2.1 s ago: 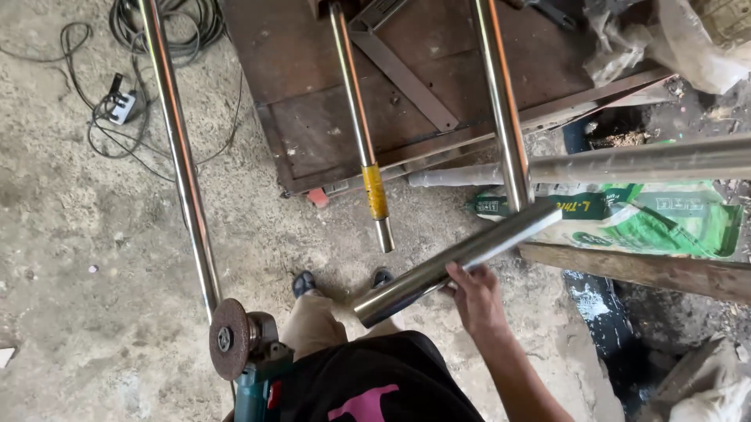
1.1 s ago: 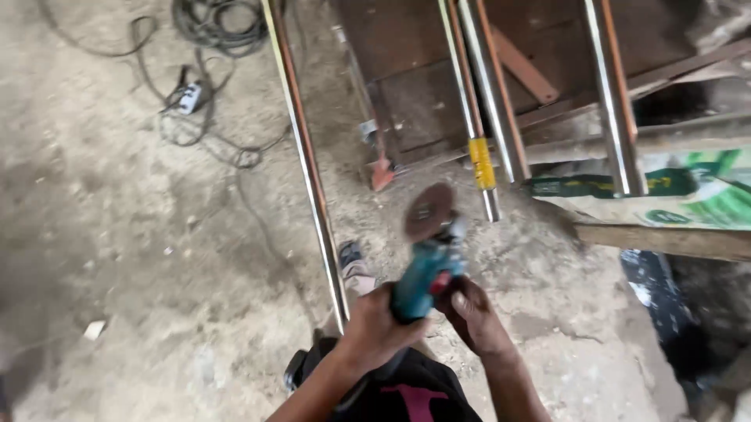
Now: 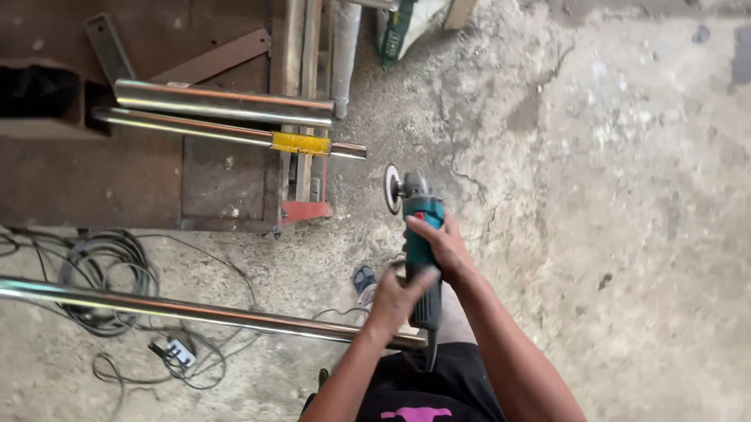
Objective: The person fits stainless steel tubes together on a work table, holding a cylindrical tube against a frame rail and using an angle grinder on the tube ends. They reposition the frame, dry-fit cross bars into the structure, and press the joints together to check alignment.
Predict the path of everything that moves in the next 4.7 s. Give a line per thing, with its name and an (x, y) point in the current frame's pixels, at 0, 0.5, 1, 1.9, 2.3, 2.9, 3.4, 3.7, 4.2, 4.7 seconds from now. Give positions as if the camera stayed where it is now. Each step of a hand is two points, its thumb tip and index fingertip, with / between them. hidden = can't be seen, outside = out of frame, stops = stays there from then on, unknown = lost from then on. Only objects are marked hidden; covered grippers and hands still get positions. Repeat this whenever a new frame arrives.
teal angle grinder with reddish-brown disc: (422, 244) (403, 236) (395, 232) (447, 227) (425, 212) (376, 229) stops
left hand: (439, 273)/(416, 266) (405, 236)/(387, 219) (396, 230)/(383, 214) (291, 158)/(263, 134) stops
right hand: (403, 219)/(414, 218) (381, 213)/(402, 213) (379, 203)/(398, 205) (418, 224)/(450, 211) (409, 188)/(439, 196) (380, 195)/(394, 204) (375, 195)/(386, 203) stops

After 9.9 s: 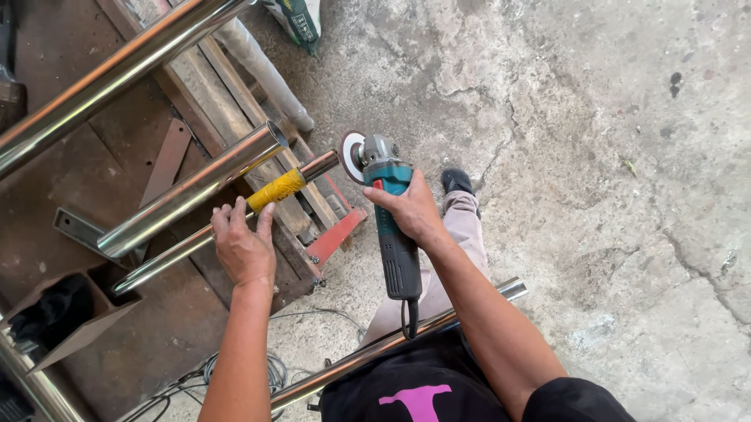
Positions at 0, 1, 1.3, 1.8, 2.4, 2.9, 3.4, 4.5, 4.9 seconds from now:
teal angle grinder with reddish-brown disc: (393, 215) (395, 216) (394, 213) (391, 206) (389, 213) (388, 213) (389, 206) (398, 195) (398, 201)
right hand: (360, 193)/(393, 184) (362, 186)/(389, 180) (366, 179)/(392, 173) (364, 175)/(389, 169) (349, 189)/(390, 181) (349, 187)/(390, 180) (354, 185)/(396, 178) (360, 176)/(398, 167) (359, 179)/(396, 173)

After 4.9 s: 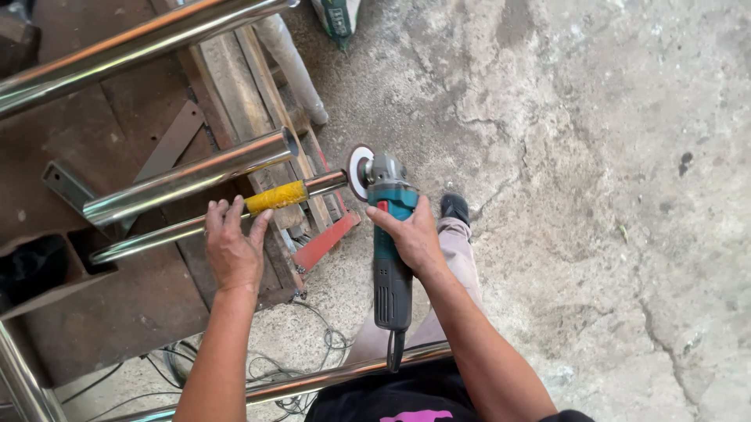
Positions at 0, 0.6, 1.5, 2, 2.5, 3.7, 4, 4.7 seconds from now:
short wide stainless steel tube: (190, 177) (190, 177) (190, 177) (190, 177) (190, 177) (178, 154) (325, 115) (316, 72)
teal angle grinder with reddish-brown disc: (392, 239) (386, 249) (392, 232) (387, 246) (390, 246) (156, 314) (167, 308) (170, 306)
left hand: (272, 215)/(241, 198) (275, 213)/(244, 199) (277, 210)/(247, 196) (277, 209)/(247, 196) (277, 209)/(247, 195) (187, 293)/(189, 315) (201, 279)/(191, 314) (200, 275)/(186, 313)
right hand: (359, 212)/(396, 208) (365, 217)/(385, 215) (363, 201)/(383, 200) (369, 212)/(384, 214) (367, 217)/(395, 213) (218, 184)/(213, 142) (312, 134)/(335, 126) (307, 107)/(334, 65)

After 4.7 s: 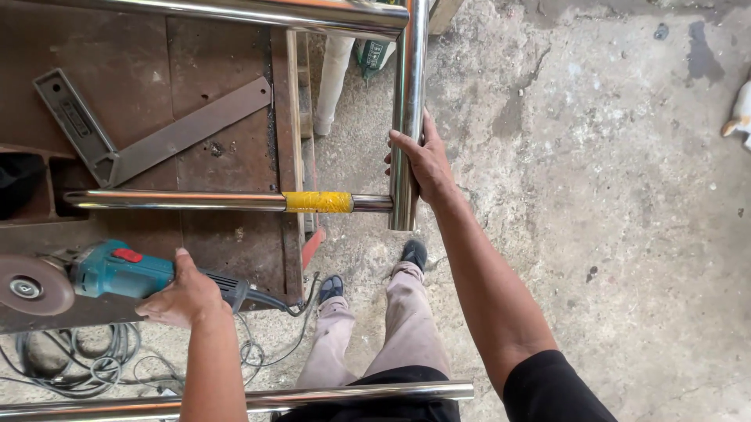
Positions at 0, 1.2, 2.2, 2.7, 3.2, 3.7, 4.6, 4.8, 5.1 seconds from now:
short wide stainless steel tube: (408, 105) (404, 108) (407, 107) (424, 138) (254, 176) (409, 252) (476, 251) (434, 271) (402, 297)
teal angle grinder with reddish-brown disc: (135, 277) (141, 261) (132, 263) (143, 260) (145, 257) (156, 256) (147, 274) stops
left hand: (184, 250)/(150, 289) (180, 245)/(137, 288) (177, 244)/(143, 284) (181, 244)/(138, 289) (183, 248)/(149, 282) (187, 245)/(160, 276) (381, 399)/(405, 394) (392, 413)/(415, 394) (439, 419)/(450, 416)
right hand: (390, 131)/(417, 104) (382, 122)/(401, 119) (400, 117)/(410, 110) (397, 170)/(427, 134) (251, 223)/(256, 163) (388, 267)/(403, 236) (478, 237)/(473, 215) (434, 261)/(426, 242) (395, 284)/(390, 273)

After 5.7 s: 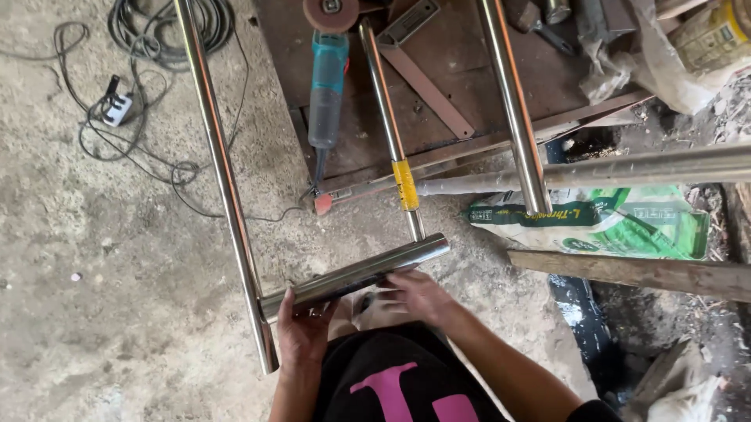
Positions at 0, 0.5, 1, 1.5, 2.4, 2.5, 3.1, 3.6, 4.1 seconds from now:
short wide stainless steel tube: (354, 278) (353, 284) (349, 289) (347, 293) (321, 380) (320, 384) (339, 405) (347, 377) (351, 375)
yellow label sleeve: (405, 185) (405, 185) (405, 185) (405, 185) (412, 220) (414, 221) (417, 226) (423, 238) (427, 249)
left hand: (287, 295)/(304, 288) (277, 305)/(295, 296) (276, 309)/(282, 299) (276, 312)/(280, 300) (252, 417)/(254, 391) outside/(257, 401) outside (291, 408)/(281, 387) (296, 404)/(300, 390)
right hand: (395, 276)/(386, 278) (469, 164)/(472, 166) (423, 108)/(434, 89) (412, 159)/(422, 163) (401, 222)/(401, 223) (401, 226)/(400, 226) (405, 229)/(404, 226) (413, 243)/(411, 241) (413, 256)/(418, 256)

